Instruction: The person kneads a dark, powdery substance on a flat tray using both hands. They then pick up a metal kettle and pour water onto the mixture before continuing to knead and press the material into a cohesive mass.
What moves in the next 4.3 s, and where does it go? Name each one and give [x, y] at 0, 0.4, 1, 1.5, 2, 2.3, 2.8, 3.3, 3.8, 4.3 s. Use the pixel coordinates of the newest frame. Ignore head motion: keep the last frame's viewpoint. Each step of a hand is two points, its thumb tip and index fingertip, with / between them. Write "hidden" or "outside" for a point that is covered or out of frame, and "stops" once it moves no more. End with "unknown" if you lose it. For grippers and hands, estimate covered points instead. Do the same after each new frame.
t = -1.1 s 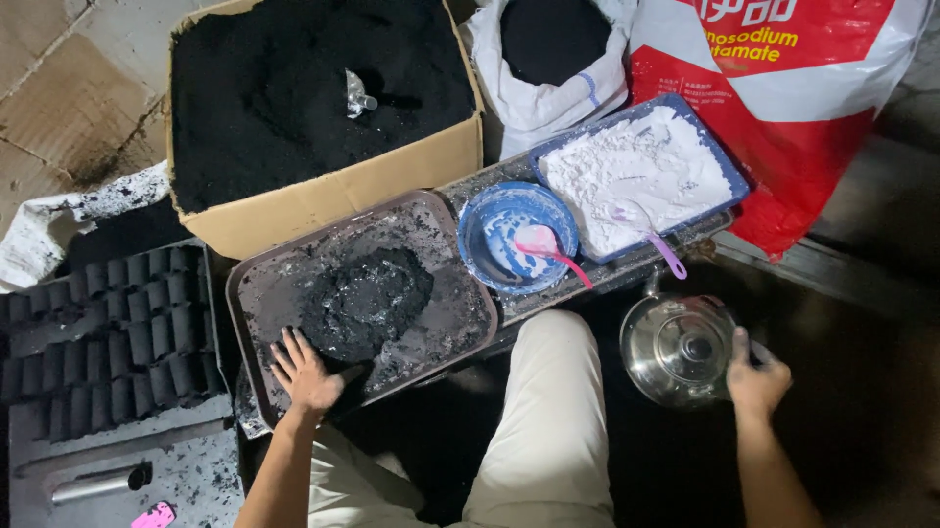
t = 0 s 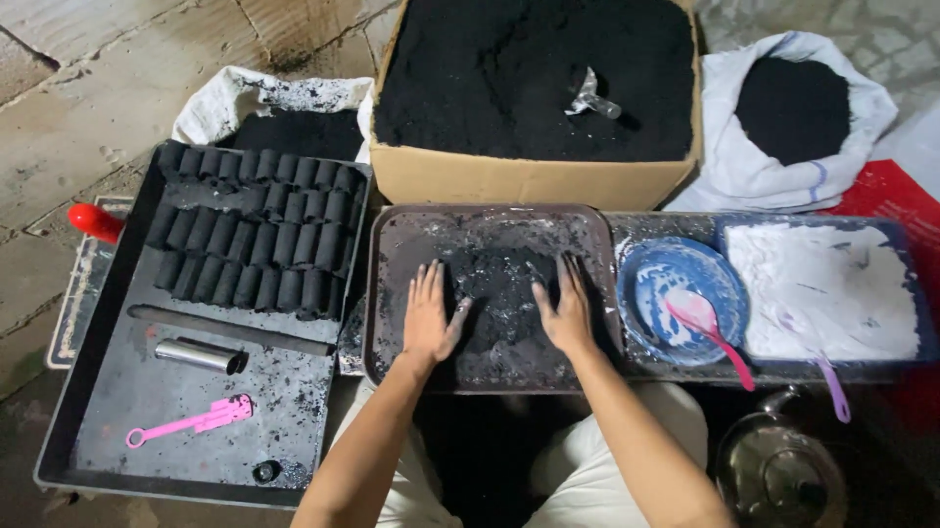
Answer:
damp black charcoal mixture: [499, 293] [494, 290] [488, 286] [487, 299] [488, 299] [488, 294] [491, 298] [486, 299] [465, 296] [456, 297]
left hand: [471, 305]/[442, 267] [483, 291]/[459, 256] [477, 268]/[467, 238] [490, 305]/[481, 262] [485, 278]/[486, 271] [478, 277]/[483, 267] [503, 307]/[484, 268] [477, 280]/[483, 277] [446, 278]/[451, 259] [429, 281]/[431, 258]
right hand: [536, 288]/[556, 258] [511, 281]/[520, 251] [499, 253]/[491, 233] [493, 304]/[485, 266] [487, 272]/[490, 274] [505, 273]/[496, 267] [482, 297]/[489, 269] [491, 270]/[493, 280] [469, 281]/[463, 260] [466, 315]/[461, 295]

